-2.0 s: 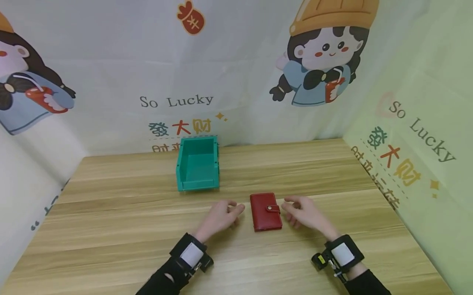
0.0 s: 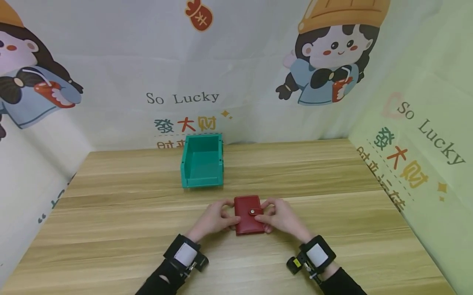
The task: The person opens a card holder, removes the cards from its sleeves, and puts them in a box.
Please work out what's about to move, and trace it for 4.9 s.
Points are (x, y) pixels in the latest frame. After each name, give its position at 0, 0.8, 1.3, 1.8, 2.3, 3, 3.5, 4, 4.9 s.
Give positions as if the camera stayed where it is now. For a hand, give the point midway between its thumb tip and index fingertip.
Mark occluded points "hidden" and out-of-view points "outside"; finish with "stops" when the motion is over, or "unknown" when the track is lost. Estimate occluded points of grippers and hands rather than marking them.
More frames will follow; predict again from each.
right hand: (251, 209) (248, 212) (243, 214) (241, 211) (242, 211) (245, 211) (257, 208) (267, 211) (266, 211)

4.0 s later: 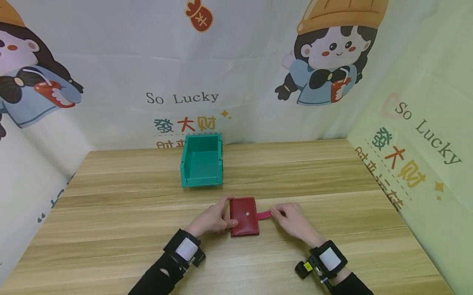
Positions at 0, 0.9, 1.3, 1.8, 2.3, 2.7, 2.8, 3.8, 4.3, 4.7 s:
red card holder: (244, 217) (244, 217) (244, 217) (244, 217) (244, 217) (244, 216) (244, 216) (240, 217) (234, 218) (230, 218)
left hand: (231, 205) (230, 205) (230, 206) (231, 205) (231, 204) (234, 201) (236, 200) (222, 193) (211, 198) (205, 203)
right hand: (266, 210) (265, 211) (248, 207) (247, 207) (246, 207) (245, 202) (244, 200) (234, 200) (244, 208) (244, 212)

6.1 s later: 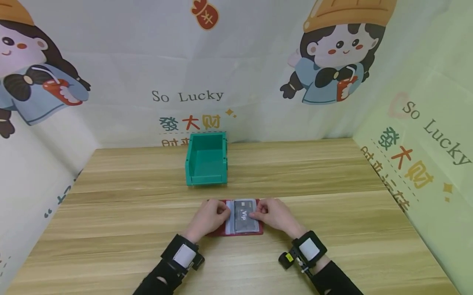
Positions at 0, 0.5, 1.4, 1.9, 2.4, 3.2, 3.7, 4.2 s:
black VIP card: (245, 216) (245, 216) (244, 216) (243, 217) (242, 216) (236, 216) (232, 217) (224, 212)
left hand: (226, 208) (230, 210) (230, 211) (230, 212) (228, 212) (223, 211) (220, 212) (214, 208)

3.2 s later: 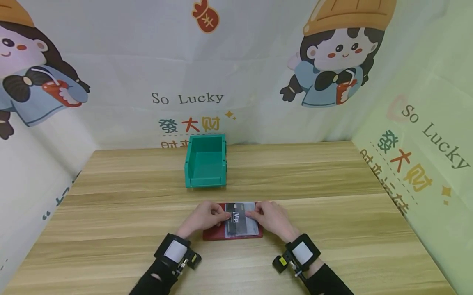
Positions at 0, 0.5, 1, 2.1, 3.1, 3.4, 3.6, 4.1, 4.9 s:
black VIP card: (236, 219) (231, 219) (224, 215) (210, 171) (212, 163) (214, 165) (214, 166) stops
left hand: (223, 214) (220, 214) (214, 211) (200, 168) (204, 159) (206, 160) (207, 161) (210, 164) (211, 174)

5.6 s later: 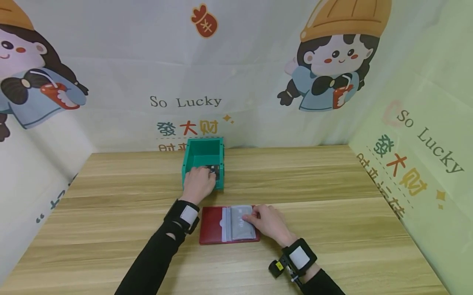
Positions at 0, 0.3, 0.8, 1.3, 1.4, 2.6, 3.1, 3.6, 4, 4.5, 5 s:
left hand: (209, 173) (212, 167) (225, 194) (225, 221) (226, 223) (226, 224) (226, 224) (226, 217) (228, 212) (221, 210) (208, 215)
right hand: (242, 215) (243, 215) (243, 215) (243, 215) (243, 215) (237, 206) (239, 210) (241, 212) (236, 209) (228, 204) (233, 208)

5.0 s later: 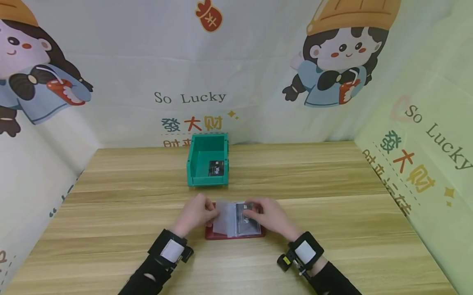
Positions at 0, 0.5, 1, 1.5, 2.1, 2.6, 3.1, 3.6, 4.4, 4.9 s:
black VIP card: (246, 219) (246, 219) (246, 219) (245, 218) (245, 218) (245, 218) (241, 218) (237, 219) (223, 215) (213, 183)
left hand: (212, 210) (211, 214) (222, 210) (231, 212) (231, 212) (230, 212) (229, 211) (225, 212) (215, 205) (204, 178)

